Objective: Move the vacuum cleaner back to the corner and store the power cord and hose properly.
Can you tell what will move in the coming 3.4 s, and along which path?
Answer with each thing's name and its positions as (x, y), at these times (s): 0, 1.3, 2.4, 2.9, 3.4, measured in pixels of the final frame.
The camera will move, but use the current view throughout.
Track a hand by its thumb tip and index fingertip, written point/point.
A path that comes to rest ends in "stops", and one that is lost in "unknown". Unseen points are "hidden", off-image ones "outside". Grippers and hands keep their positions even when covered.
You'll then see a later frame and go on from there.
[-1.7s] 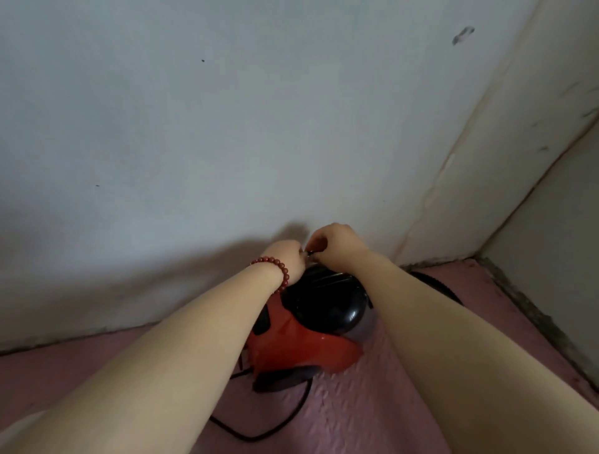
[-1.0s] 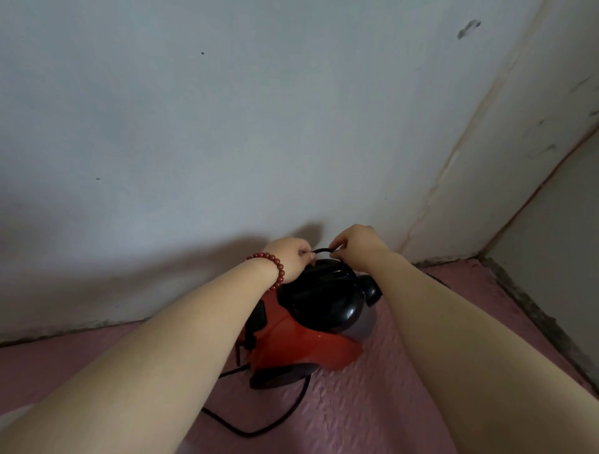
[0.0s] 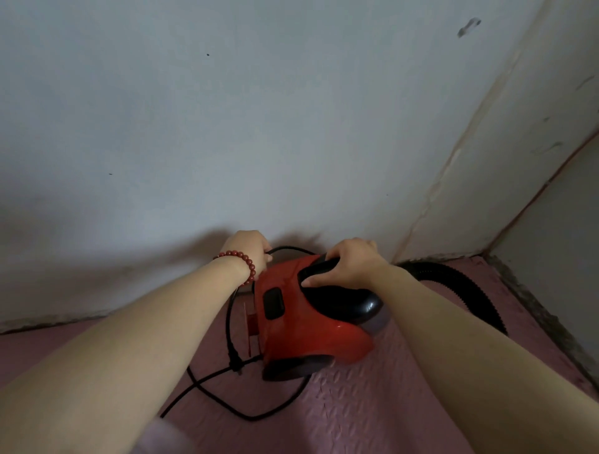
red and black vacuum cleaner: (314, 315) (359, 303) (391, 308) stops
black power cord: (278, 249) (240, 333) hidden hidden (306, 335)
left hand: (267, 255)/(265, 260) (273, 314)/(265, 310) unknown
right hand: (301, 278)/(328, 273) (346, 269)/(380, 262) (383, 285)/(407, 283) (377, 284)/(407, 285) (374, 287)/(414, 285)

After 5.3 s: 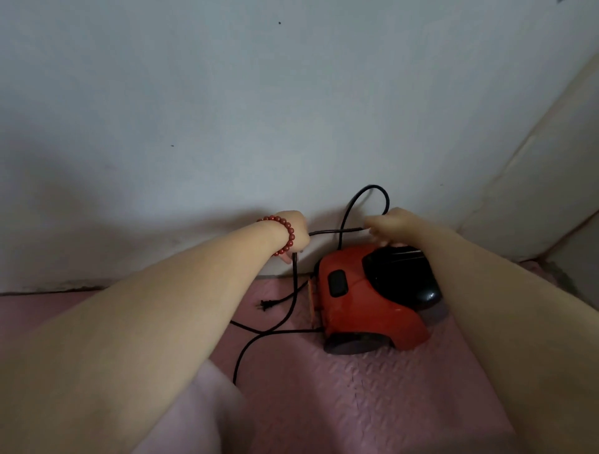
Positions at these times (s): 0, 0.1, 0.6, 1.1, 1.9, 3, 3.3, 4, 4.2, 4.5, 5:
black power cord: (328, 231) (329, 236) (312, 251) (334, 209) (329, 232) (284, 246) (280, 240) (282, 247) (266, 242) (271, 258) (272, 244)
left hand: (302, 245)/(302, 249) (310, 247)/(312, 245) (307, 227)/(283, 238) (315, 218)/(317, 232) (307, 253)/(296, 250) (263, 257)/(283, 252) (253, 253)/(263, 250) (279, 262)/(285, 259) (290, 249)/(296, 242) (250, 267)/(255, 261) (267, 262)/(268, 260)
right hand: (362, 223)/(371, 237) (359, 212)/(366, 224) (301, 168)/(307, 189) (325, 224)/(336, 235) (324, 225)/(327, 242) (319, 256)/(309, 242) (298, 244)/(309, 252) (288, 253)/(300, 257) (288, 248)/(300, 247) (287, 261)/(305, 262) (266, 250)/(285, 260)

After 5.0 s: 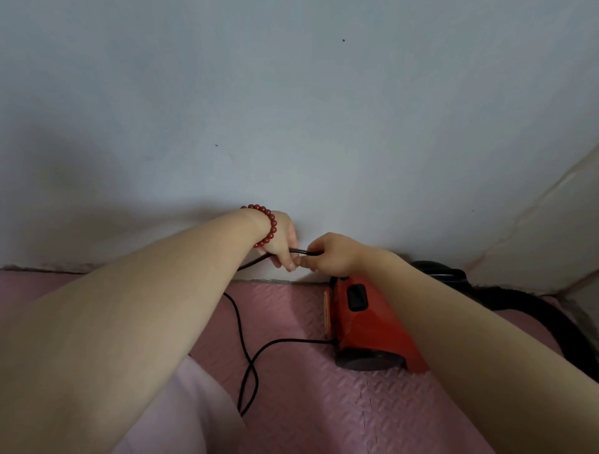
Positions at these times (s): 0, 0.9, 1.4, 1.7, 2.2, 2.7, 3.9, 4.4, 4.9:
black power cord: (301, 252) (269, 280) (271, 302) (259, 330) (267, 346) (270, 333) (316, 268) (319, 245) (343, 246)
right hand: (294, 257)/(313, 269) (275, 284)/(276, 290) (274, 305)/(272, 305) (276, 333)/(272, 327) (289, 346)/(292, 343) (278, 333)/(291, 333) (308, 280)/(318, 287) (305, 249)/(312, 255) (328, 258)/(334, 260)

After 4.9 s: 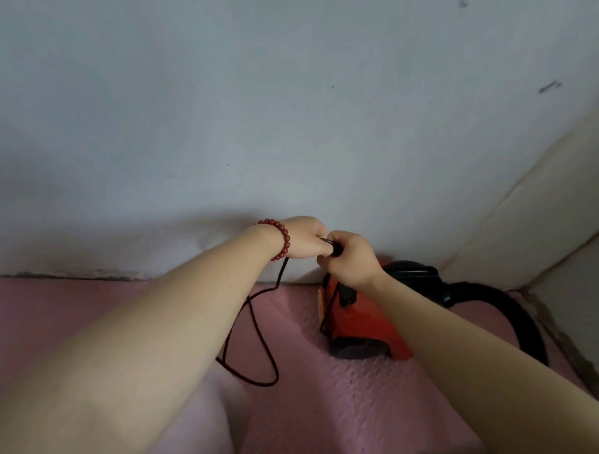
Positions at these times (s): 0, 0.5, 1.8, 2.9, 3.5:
black power cord: (334, 247) (341, 224) (360, 214) (370, 202) (371, 178)
left hand: (327, 250)/(318, 253) (326, 226)/(314, 230) (354, 191)/(333, 217) (353, 177)/(327, 201) (357, 170)/(328, 188)
right hand: (323, 258)/(327, 258) (337, 244)/(346, 247) (349, 212)/(371, 227) (337, 214)/(339, 217) (347, 204)/(343, 207)

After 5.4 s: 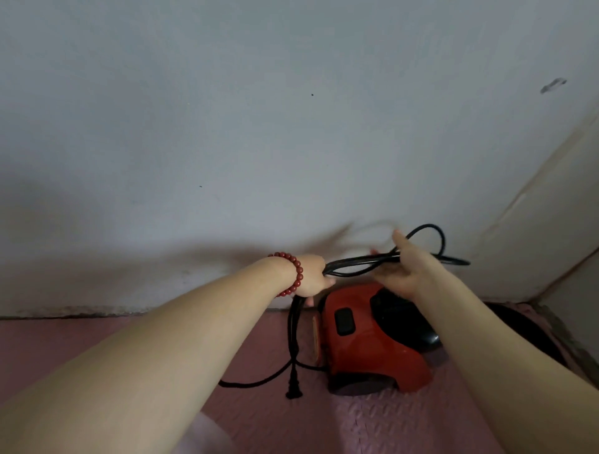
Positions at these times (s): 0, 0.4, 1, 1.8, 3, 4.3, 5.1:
red and black vacuum cleaner: (376, 337) (376, 337) (376, 337) (376, 337) (376, 337) (376, 337) (344, 339)
black power cord: (356, 264) (333, 255) (345, 252) (344, 245) (334, 297) (352, 277) (328, 279)
left hand: (334, 278)/(321, 290) (317, 270)/(303, 277) (335, 273)/(331, 273) (339, 251)/(327, 270) (338, 243)/(336, 256) (351, 292)/(348, 281) (314, 293)/(312, 283)
right hand: (388, 227)/(378, 242) (333, 280)/(343, 290) (353, 255)/(362, 271) (347, 253)/(356, 262) (344, 239)/(320, 248) (367, 275)/(381, 272) (338, 306)/(349, 293)

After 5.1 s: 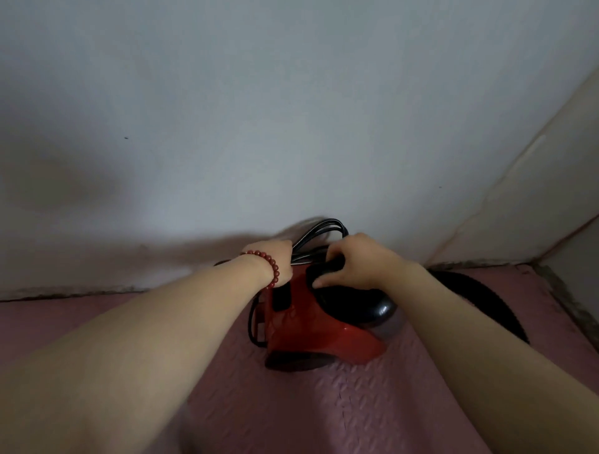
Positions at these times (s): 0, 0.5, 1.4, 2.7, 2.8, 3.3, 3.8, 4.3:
black power cord: (304, 249) (316, 233) (330, 228) (328, 231) (330, 231) (338, 236) (431, 302) (431, 302)
left hand: (288, 265)/(287, 253) (299, 247)/(302, 241) (292, 249)/(306, 240) (316, 240)/(315, 234) (321, 236)/(320, 228) (337, 240)/(333, 227) (401, 225)/(400, 212) (497, 287)/(502, 269)
right hand: (312, 281)/(328, 264) (320, 254)/(314, 213) (360, 241)/(360, 236) (340, 237)/(340, 233) (339, 237)/(338, 233) (343, 239)/(342, 234) (410, 219)/(411, 212) (486, 268)/(498, 265)

